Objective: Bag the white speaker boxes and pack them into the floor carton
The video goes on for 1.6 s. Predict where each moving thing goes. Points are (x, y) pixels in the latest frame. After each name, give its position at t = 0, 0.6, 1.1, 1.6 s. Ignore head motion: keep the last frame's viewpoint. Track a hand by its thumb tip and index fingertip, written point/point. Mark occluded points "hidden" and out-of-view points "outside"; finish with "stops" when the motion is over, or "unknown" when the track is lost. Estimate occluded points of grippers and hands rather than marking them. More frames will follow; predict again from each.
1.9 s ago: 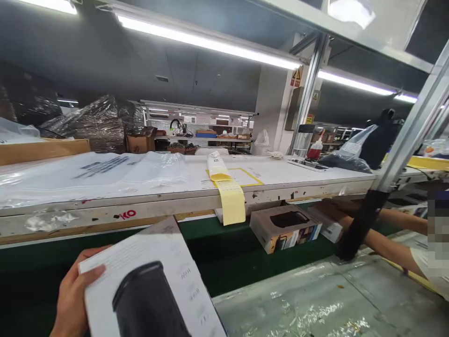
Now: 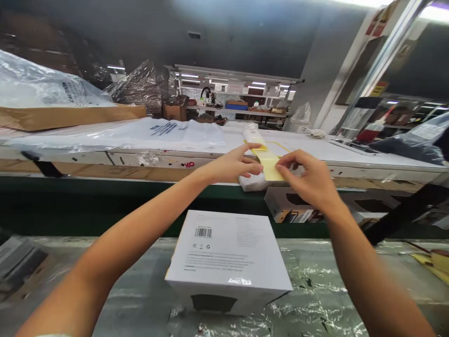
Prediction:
white speaker box: (226, 262) (220, 260) (215, 260) (225, 261)
yellow label backing strip: (267, 161) (263, 153) stops
left hand: (263, 169)/(263, 149) (190, 313)/(192, 218) (189, 315)/(191, 221) (179, 325)/(190, 223)
right hand: (278, 167)/(278, 168) (212, 239)/(217, 245) (215, 244)/(219, 241) (238, 214)/(241, 208)

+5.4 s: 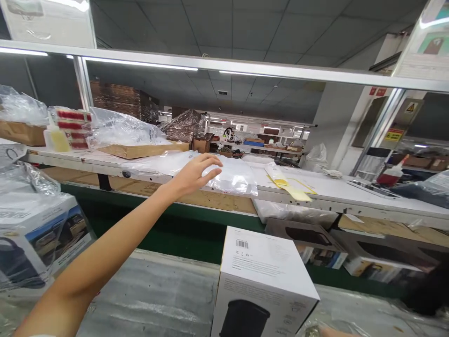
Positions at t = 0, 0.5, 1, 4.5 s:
white speaker box: (261, 286) (261, 286) (261, 286) (183, 260)
clear plastic bag: (217, 175) outside outside (173, 269)
left hand: (220, 172)/(221, 172) outside (209, 336)/(221, 333) (221, 200)/(215, 198)

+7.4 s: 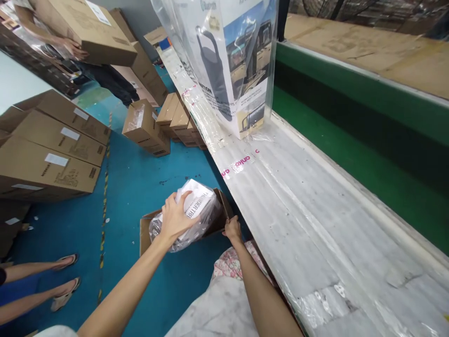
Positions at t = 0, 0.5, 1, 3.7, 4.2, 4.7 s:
white speaker box: (191, 212) (194, 226) (185, 227) hidden hidden hidden
clear plastic bag: (184, 220) (187, 235) (181, 235) hidden hidden hidden
left hand: (197, 213)/(188, 191) (193, 229)/(179, 217) (174, 225)/(157, 218) outside unknown

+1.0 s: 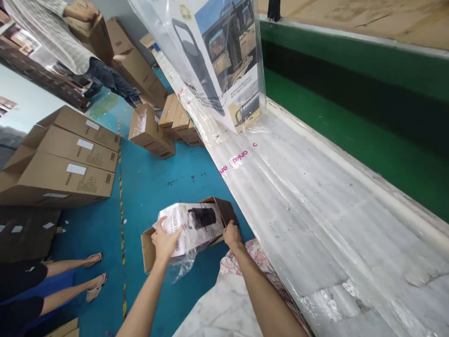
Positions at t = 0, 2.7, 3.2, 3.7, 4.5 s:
left hand: (180, 225)/(164, 219) outside unknown

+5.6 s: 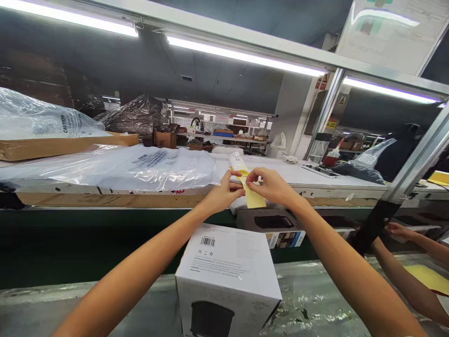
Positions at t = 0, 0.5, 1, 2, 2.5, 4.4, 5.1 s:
clear plastic bag: (144, 168) (144, 168) (144, 168) (160, 170) (142, 157) hidden outside
left hand: (244, 192)/(242, 178) (195, 304)/(201, 232) (199, 306)/(202, 236) (104, 161)/(97, 160) (88, 141)/(81, 149) unknown
right hand: (249, 183)/(249, 185) (218, 249)/(219, 255) (216, 251)/(218, 255) (216, 246)/(213, 247) (213, 249)/(214, 255) unknown

